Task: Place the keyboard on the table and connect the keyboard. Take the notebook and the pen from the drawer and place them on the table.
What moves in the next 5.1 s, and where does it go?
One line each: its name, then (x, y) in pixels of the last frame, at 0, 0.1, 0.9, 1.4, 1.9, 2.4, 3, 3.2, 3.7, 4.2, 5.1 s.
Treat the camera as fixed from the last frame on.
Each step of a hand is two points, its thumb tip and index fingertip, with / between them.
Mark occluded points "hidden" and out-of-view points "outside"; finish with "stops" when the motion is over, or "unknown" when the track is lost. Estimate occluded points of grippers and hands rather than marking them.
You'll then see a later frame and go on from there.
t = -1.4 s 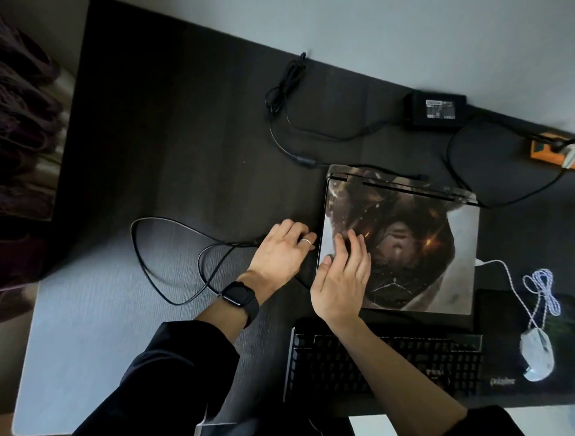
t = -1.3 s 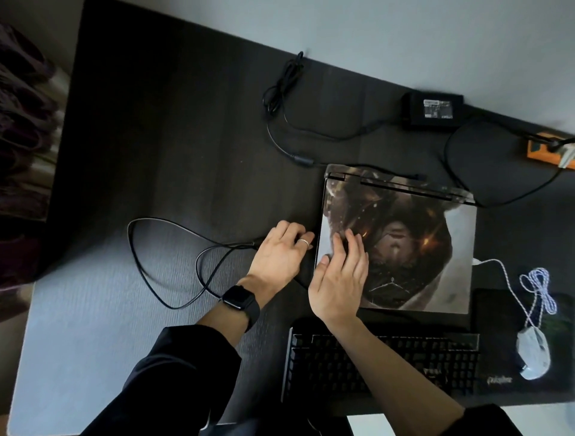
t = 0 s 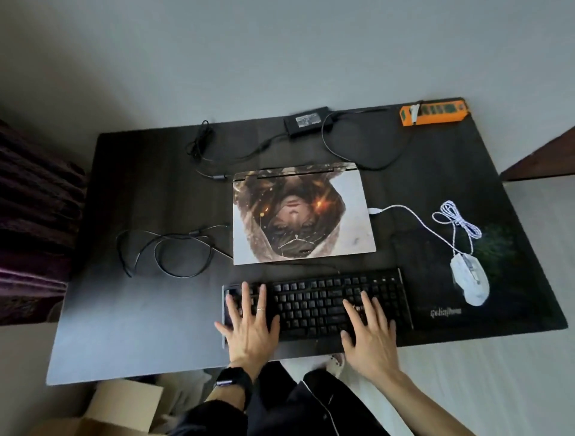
left hand: (278, 321)/(262, 290) (283, 321)/(263, 290) (287, 326)/(278, 301) outside unknown
right hand: (343, 337)/(347, 305) (346, 341)/(347, 307) (368, 332)/(368, 313) outside unknown

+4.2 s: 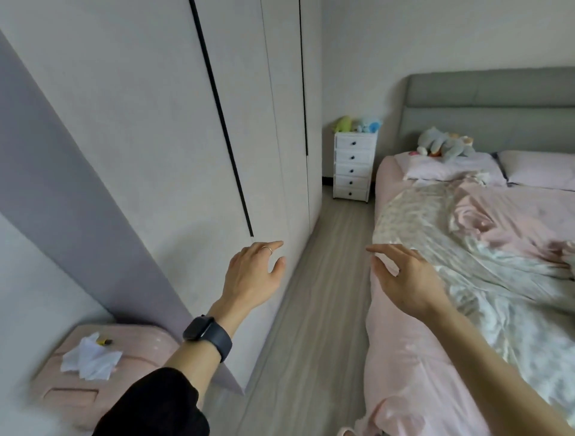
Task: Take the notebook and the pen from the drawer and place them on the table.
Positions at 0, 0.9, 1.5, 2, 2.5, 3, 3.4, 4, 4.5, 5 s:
left hand: (280, 258)/(280, 242) (315, 149)/(315, 147) (338, 126)/(338, 126) (348, 121)/(347, 122) (348, 120)/(348, 123) (351, 130)/(352, 128) (353, 136)/(354, 138) (354, 142)/(355, 142) (352, 148)/(352, 149) (344, 139)/(342, 140)
right hand: (374, 260)/(366, 250) (353, 147)/(351, 145) (363, 127)/(361, 127) (366, 117)/(365, 118) (363, 118)/(363, 120) (367, 127)/(367, 127) (370, 136)/(368, 131) stops

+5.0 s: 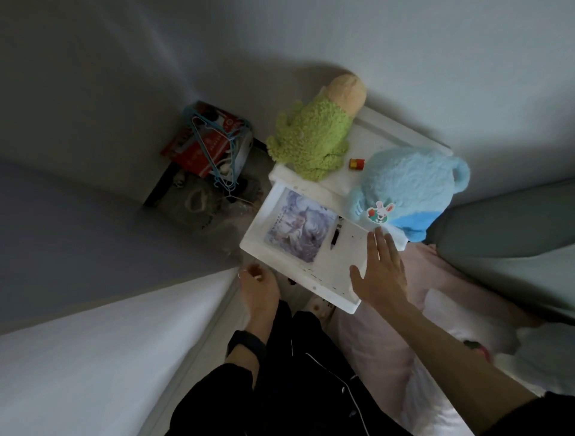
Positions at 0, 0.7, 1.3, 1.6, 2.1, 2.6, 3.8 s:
white plastic drawer: (313, 247) (313, 247) (313, 247) (313, 247) (313, 247) (318, 247) (322, 237)
purple illustrated notebook: (301, 226) (302, 221) (303, 229) (292, 227) (218, 270) (207, 331) (218, 366)
black pen: (336, 234) (338, 226) (334, 260) (328, 276) (318, 308) (305, 290) (314, 297)
left hand: (264, 269)/(259, 266) (294, 226)/(275, 206) (286, 223)/(283, 231) (281, 218)/(271, 224) (205, 288)/(202, 290) (191, 348)/(192, 351) (203, 383)/(203, 380)
right hand: (352, 265)/(374, 234) (334, 228)/(347, 229) (333, 266)/(329, 270) (322, 284)/(323, 286) (306, 309)/(306, 326) (298, 284)/(293, 298) (306, 295)/(307, 307)

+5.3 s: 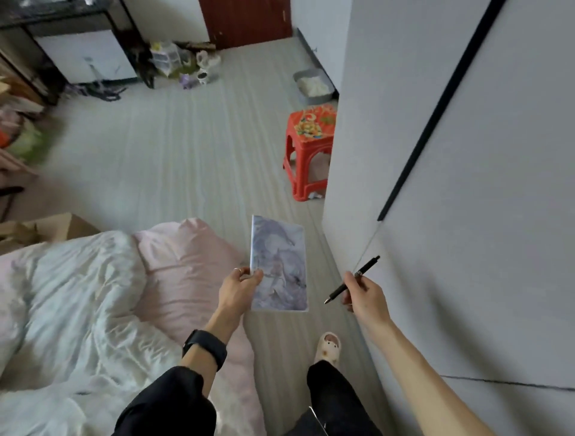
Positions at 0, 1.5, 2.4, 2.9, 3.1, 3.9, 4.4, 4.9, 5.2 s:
purple illustrated notebook: (279, 264) (127, 70) (56, 35) (15, 27) outside outside outside outside outside
black pen: (352, 280) (177, 51) (90, 22) (51, 16) (32, 9) outside outside outside outside
left hand: (262, 272)/(258, 278) (118, 73)/(120, 80) (49, 39)/(43, 42) (9, 31)/(2, 32) outside outside outside outside outside
right hand: (346, 275)/(344, 297) (172, 51)/(178, 61) (86, 23)/(93, 30) (46, 16)/(53, 23) (26, 8)/(34, 16) outside outside outside outside

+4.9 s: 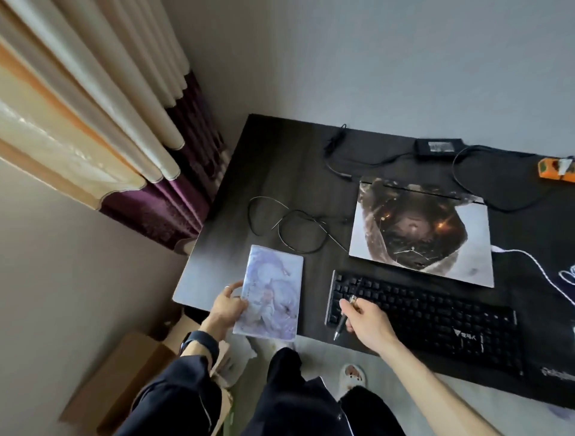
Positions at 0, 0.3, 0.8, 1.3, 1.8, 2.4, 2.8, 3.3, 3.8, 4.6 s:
purple illustrated notebook: (270, 293) (263, 252) (259, 266) (258, 267) (260, 266) (259, 265) (259, 267) (260, 267) (260, 267) (255, 263)
black pen: (345, 316) (315, 294) (299, 281) (295, 277) (290, 273) (292, 273) (289, 271) stops
left hand: (244, 304)/(245, 286) (238, 254)/(243, 240) (232, 270)/(236, 259) (234, 268)/(234, 259) (235, 268)/(234, 259) (232, 269)/(235, 255) (232, 271)/(235, 254) (231, 272)/(234, 254) (230, 273)/(232, 255) (257, 272)/(256, 255)
right hand: (342, 299)/(347, 320) (315, 280)/(315, 298) (295, 276)/(302, 293) (291, 278)/(299, 287) (288, 276)/(296, 278) (291, 277)/(297, 279) (286, 276)/(292, 277) (289, 278)/(294, 279) (289, 278)/(295, 280) (319, 288)/(319, 288)

